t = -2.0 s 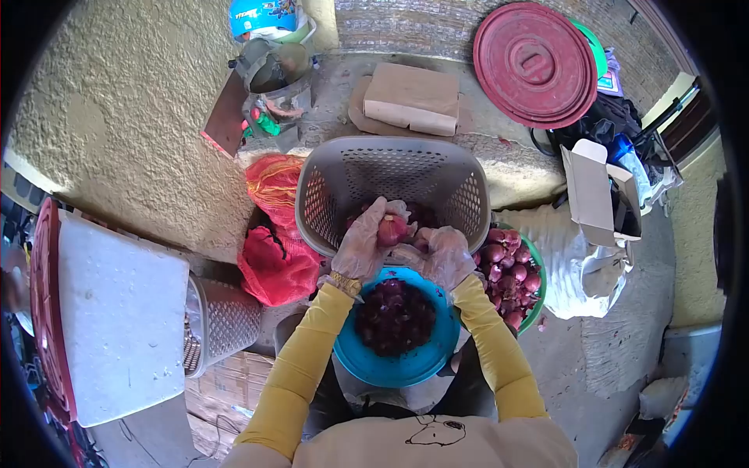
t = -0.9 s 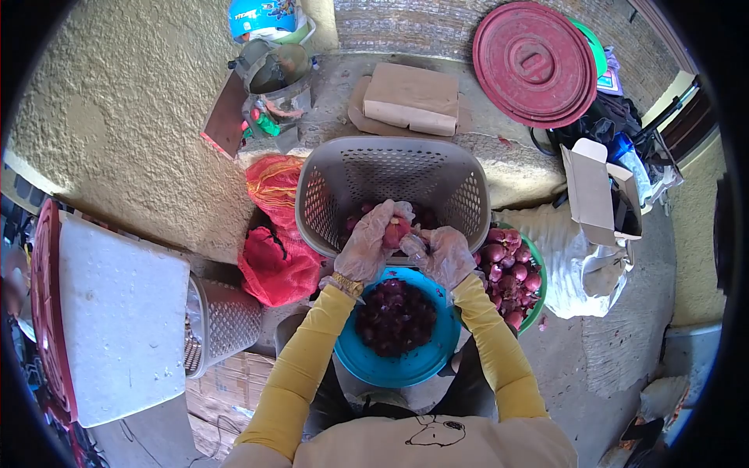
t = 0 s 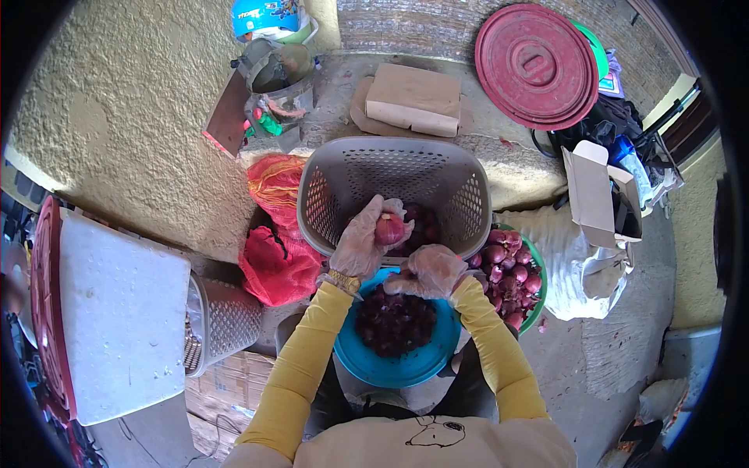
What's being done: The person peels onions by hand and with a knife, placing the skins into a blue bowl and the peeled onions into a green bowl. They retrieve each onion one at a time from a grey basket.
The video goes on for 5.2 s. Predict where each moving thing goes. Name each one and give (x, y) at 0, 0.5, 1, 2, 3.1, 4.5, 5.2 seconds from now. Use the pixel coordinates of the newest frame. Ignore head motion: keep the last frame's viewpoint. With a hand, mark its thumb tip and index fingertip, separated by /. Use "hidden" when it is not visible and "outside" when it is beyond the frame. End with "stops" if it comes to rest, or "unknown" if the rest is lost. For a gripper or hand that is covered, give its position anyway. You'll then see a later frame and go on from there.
small knife with blue handle: (400, 270) (400, 271) (414, 245) (413, 245) (412, 243) (413, 243) (412, 249)
left hand: (374, 199)/(394, 210) (368, 196)/(391, 209) (382, 203)/(407, 218) (384, 203)/(407, 219) (383, 204)/(406, 220) (383, 204)/(406, 222) (379, 202)/(401, 217)
right hand: (391, 285)/(411, 276) (391, 298)/(408, 273) (395, 268)/(418, 244) (395, 263)/(422, 243) (402, 259)/(423, 242) (397, 260)/(417, 246) (395, 267)/(414, 251)

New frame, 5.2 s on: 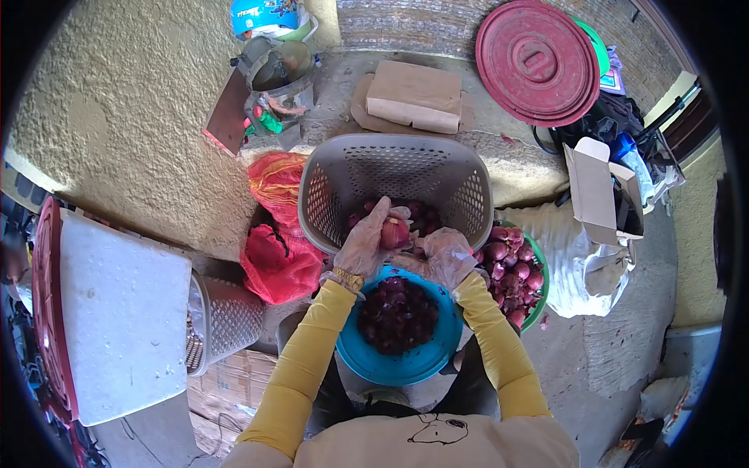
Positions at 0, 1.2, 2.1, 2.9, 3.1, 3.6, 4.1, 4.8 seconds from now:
left hand: (381, 199)/(403, 214) (390, 212)/(405, 210) (373, 197)/(401, 209) (368, 193)/(398, 201) (379, 195)/(407, 206) stops
right hand: (397, 264)/(416, 249) (398, 253)/(423, 237) (393, 255)/(420, 243) (401, 251)/(425, 238) (397, 255)/(422, 235) (395, 249)/(411, 242) (397, 253)/(420, 234) (399, 246)/(416, 234)

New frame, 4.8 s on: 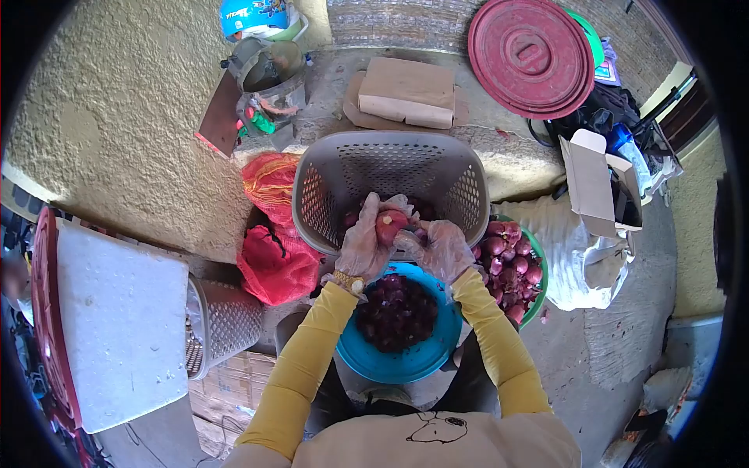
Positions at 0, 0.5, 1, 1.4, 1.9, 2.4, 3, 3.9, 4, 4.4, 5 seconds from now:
small knife with blue handle: (413, 232) (413, 231) hidden hidden hidden (413, 237) (415, 235) (411, 236) (412, 236) (405, 252) (394, 276)
left hand: (368, 195)/(400, 201) (370, 195)/(397, 203) (378, 199)/(396, 199) (377, 199)/(393, 197) (351, 191)/(379, 193) (374, 196)/(402, 204) (376, 196)/(404, 203) (374, 198)/(400, 207) (376, 198)/(402, 210) (375, 197)/(400, 207) (360, 193)/(381, 197)
right hand: (393, 244)/(410, 231) (394, 244)/(416, 229) (402, 230)/(412, 236) (400, 233)/(409, 246) (392, 271)/(408, 258) (396, 254)/(423, 232) (400, 245)/(412, 229) (391, 254)/(417, 234) (393, 253)/(418, 231) (394, 249)/(412, 233) (385, 294)/(405, 277)

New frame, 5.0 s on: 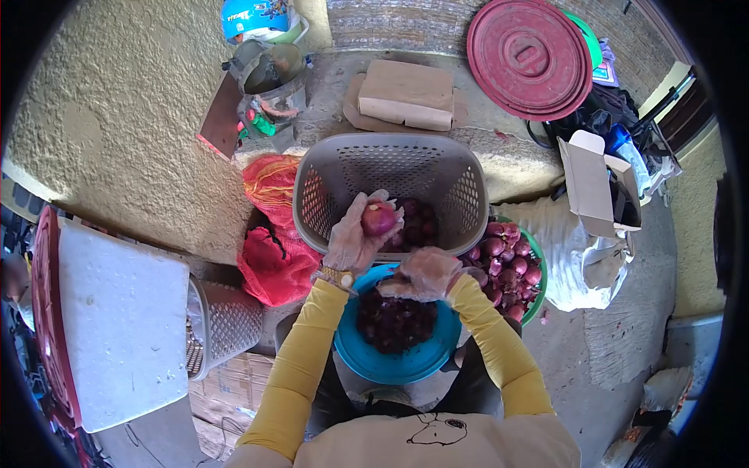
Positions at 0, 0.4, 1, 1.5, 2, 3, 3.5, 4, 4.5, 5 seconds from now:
red onion: (378, 219) (372, 226) (366, 282) (382, 273) (384, 273) (381, 269) (385, 270) stops
small knife with blue handle: (394, 276) (399, 279) (408, 284) (414, 290) (408, 286) (403, 286) (409, 283) (409, 274) (406, 293) (414, 284)
left hand: (360, 194)/(381, 198) (356, 202)/(373, 203) (343, 257)/(372, 254) (359, 248)/(383, 243) (365, 250)/(382, 243) (361, 251)/(378, 238) (368, 253)/(388, 238) (374, 254)/(394, 239) stops
right hand: (385, 294)/(405, 278) (391, 316)/(410, 291) (401, 301)/(410, 287) (391, 301)/(411, 270) (385, 296)/(406, 269) (389, 307)/(406, 284) (390, 301)/(416, 266) (393, 288)/(409, 264) (392, 308)/(409, 291) (391, 297)/(419, 269)

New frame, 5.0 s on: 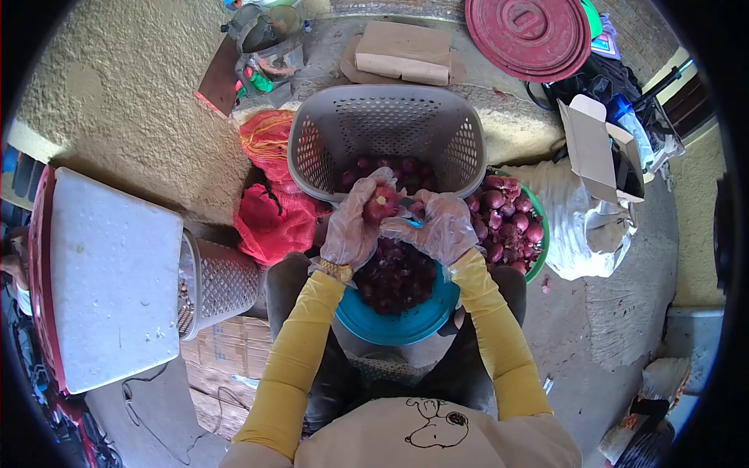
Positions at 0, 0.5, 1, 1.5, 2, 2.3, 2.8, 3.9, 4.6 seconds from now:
red onion: (382, 204) (376, 199) (369, 200) (378, 199) (375, 211) (385, 201) (368, 206) (382, 218) (383, 222)
small knife with blue handle: (408, 220) (391, 238) (392, 244) (395, 227) (404, 212) hidden hidden (406, 222) (407, 229)
left hand: (366, 184)/(386, 172) (357, 179)/(376, 172) (345, 176)/(370, 173) (361, 182)/(374, 174) (354, 178)/(386, 185) (364, 179)/(389, 168) (341, 178)/(379, 182) (374, 192)/(401, 195) (379, 193)/(408, 198)
right hand: (384, 231)/(414, 206) (377, 257)/(397, 238) (382, 266)/(415, 246) (387, 247)/(403, 227) (388, 227)/(405, 206) (395, 217)/(411, 210) (389, 223)/(408, 210) (390, 239)/(400, 208) (398, 240)/(402, 216)

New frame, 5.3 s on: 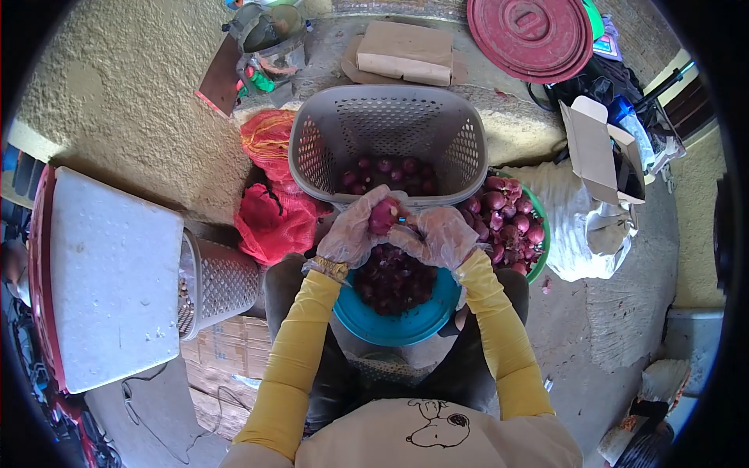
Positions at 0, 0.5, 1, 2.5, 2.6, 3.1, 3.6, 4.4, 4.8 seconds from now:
small knife with blue handle: (403, 220) (410, 227) (403, 219) (409, 232) stops
left hand: (370, 193)/(393, 194) (370, 191)/(394, 192) (373, 188)/(393, 198) (378, 189)/(396, 214) (378, 189)/(395, 215) (382, 191)/(398, 219) (382, 191)/(401, 225) stops
right hand: (396, 239)/(405, 225) (388, 236)/(409, 211) (389, 229)/(405, 222) (392, 248)/(410, 215) (390, 249)/(412, 220) (393, 248)/(414, 227) (390, 244)/(415, 235) (393, 249)/(412, 228) (391, 245)/(409, 231)

